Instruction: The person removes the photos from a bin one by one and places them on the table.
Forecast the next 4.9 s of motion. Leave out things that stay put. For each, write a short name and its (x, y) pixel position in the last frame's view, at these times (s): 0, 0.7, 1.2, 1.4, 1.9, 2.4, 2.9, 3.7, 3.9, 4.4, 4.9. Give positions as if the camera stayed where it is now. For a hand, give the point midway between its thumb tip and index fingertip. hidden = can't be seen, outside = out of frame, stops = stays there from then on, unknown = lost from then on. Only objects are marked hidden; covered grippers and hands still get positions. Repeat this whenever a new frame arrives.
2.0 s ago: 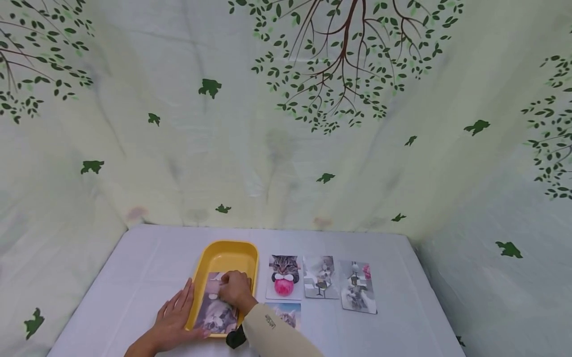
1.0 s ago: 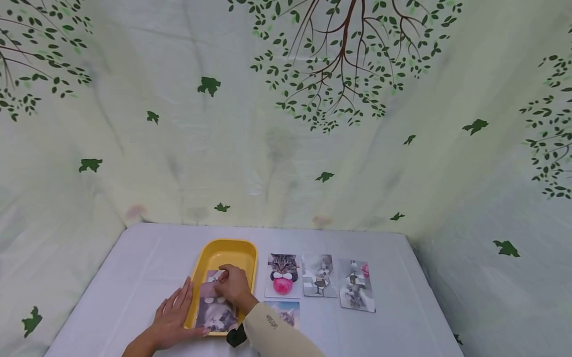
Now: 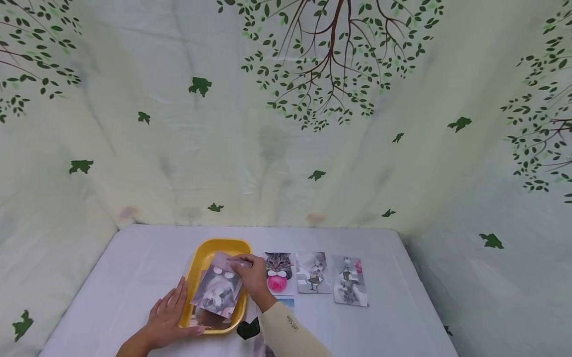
gray upside-down cat photo: (220, 286) (292, 308) (323, 331) (322, 336) (322, 337) (320, 332) stops
white hamster photo: (211, 316) (211, 316) (211, 316) (211, 316) (211, 316) (211, 316) (211, 316) (214, 297) stops
right hand: (224, 260) (288, 279) (312, 303) (310, 306) (309, 305) (284, 289) (226, 274) (207, 274) (209, 276) (208, 281) (200, 277)

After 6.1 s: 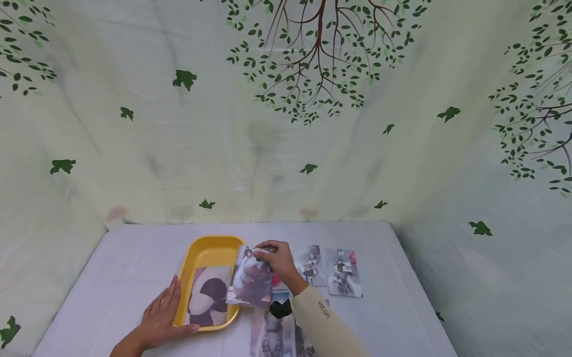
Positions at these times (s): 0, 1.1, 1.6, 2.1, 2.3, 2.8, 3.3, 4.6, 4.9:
white hamster photo: (252, 277) (356, 325) stops
right hand: (246, 250) (340, 295) (340, 299) (328, 287) (302, 276) (233, 265) (201, 266) (198, 274) (196, 276)

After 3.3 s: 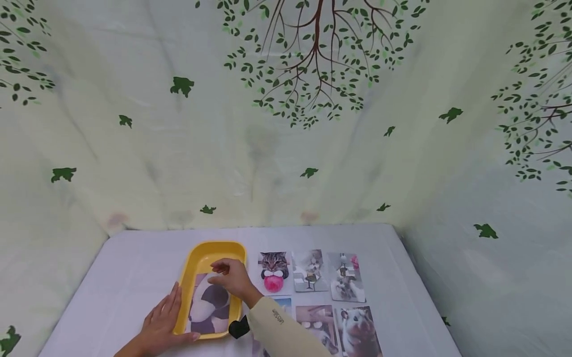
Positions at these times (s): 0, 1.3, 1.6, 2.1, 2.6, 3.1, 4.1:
black and white panda photo: (210, 303) (206, 306) (206, 306) (213, 295) (229, 285) (267, 284) (391, 328)
right hand: (201, 272) (199, 281) (197, 282) (205, 268) (234, 254) (274, 258) (376, 294)

